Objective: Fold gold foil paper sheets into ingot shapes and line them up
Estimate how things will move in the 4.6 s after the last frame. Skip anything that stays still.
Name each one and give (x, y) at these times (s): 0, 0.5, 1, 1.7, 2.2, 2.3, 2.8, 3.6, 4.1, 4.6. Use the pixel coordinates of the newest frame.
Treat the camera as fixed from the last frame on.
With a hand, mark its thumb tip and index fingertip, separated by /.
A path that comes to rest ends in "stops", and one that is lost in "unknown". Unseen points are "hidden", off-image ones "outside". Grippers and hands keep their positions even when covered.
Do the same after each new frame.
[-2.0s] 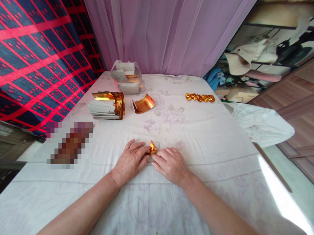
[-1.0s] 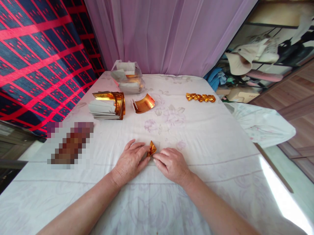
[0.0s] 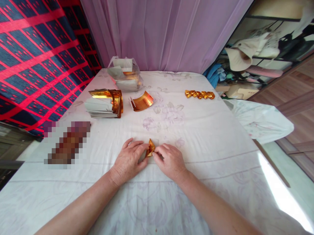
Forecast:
left hand: (145, 157)/(150, 148) (144, 157)/(150, 148) (146, 155)/(151, 147) (142, 158)/(152, 148) (143, 155)/(150, 146) (141, 154)/(148, 146) (144, 154)/(145, 156) (144, 154)/(147, 155) (145, 154)/(148, 154) (144, 154)/(148, 152)
right hand: (156, 152)/(156, 156) (155, 154)/(156, 158) (156, 161)/(150, 155) (155, 161)/(151, 156) (154, 161)/(151, 154) (154, 161)/(150, 154) (154, 160)/(151, 154) (155, 160)/(149, 155) (155, 160)/(149, 154) (155, 159)/(151, 153)

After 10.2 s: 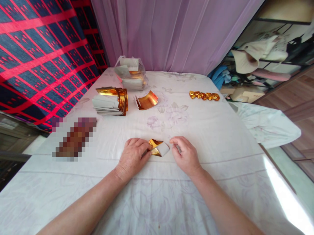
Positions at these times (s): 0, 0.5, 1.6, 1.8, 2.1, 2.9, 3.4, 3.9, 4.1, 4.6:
left hand: (150, 151)/(151, 150) (151, 151)/(153, 152) (153, 164)/(153, 157) (155, 164)/(154, 158) (153, 161)/(154, 158) (152, 155)/(154, 153) stops
right hand: (175, 146)/(169, 144) (172, 150)/(164, 148) (162, 161)/(157, 161) (162, 161)/(157, 161) (161, 160)/(158, 160) (162, 155)/(158, 154) (161, 154)/(158, 156) (161, 154)/(158, 156) (161, 154)/(158, 155) (159, 155)/(159, 156)

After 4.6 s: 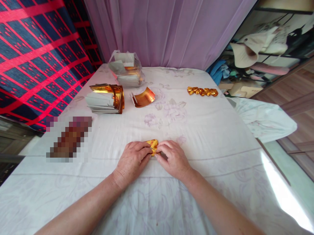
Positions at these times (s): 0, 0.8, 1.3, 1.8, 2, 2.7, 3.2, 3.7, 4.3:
left hand: (150, 154)/(153, 152) (149, 154)/(153, 152) (147, 155)/(152, 152) (146, 155)/(152, 151) (144, 156)/(152, 151) (146, 158)/(154, 152) (142, 155)/(149, 150) (144, 154)/(150, 150) (146, 153)/(149, 150)

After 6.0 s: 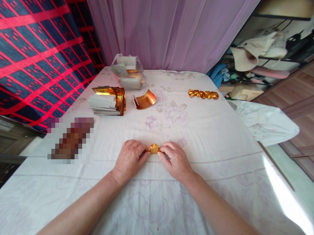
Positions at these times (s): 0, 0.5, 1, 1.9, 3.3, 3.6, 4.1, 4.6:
left hand: (148, 152)/(147, 152) (147, 152)/(146, 152) (146, 151)/(150, 148) (146, 151)/(154, 145) (148, 151)/(153, 144) (146, 150)/(153, 144) (154, 151)/(153, 145) (150, 150)/(153, 145)
right hand: (160, 151)/(158, 154) (161, 148)/(161, 149) (162, 148)/(159, 150) (160, 149)/(156, 147) (161, 149)/(161, 149) (166, 151)/(162, 151) stops

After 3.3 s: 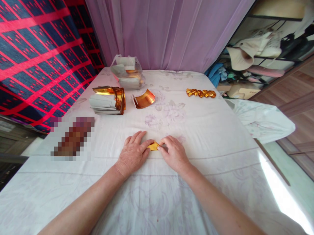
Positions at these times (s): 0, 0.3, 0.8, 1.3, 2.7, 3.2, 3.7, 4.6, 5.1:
folded gold foil paper: (154, 146) (155, 146) (154, 146) (154, 146) (152, 145) (152, 147) (153, 144) (153, 145) (154, 140)
left hand: (148, 148)/(152, 142) (145, 148)/(153, 142) (153, 148)/(153, 143) (149, 148)/(153, 142) (140, 153)/(147, 151) (143, 153)/(147, 151) (145, 151)/(147, 151) (145, 149)/(146, 147) (146, 139)/(146, 141)
right hand: (160, 146)/(160, 146) (165, 148)/(162, 148) (165, 147)/(161, 149) (166, 147)/(160, 149) (151, 143)/(158, 147) (156, 137)/(159, 145) (152, 147)/(159, 147) (160, 148)/(159, 146) (163, 140)/(159, 142)

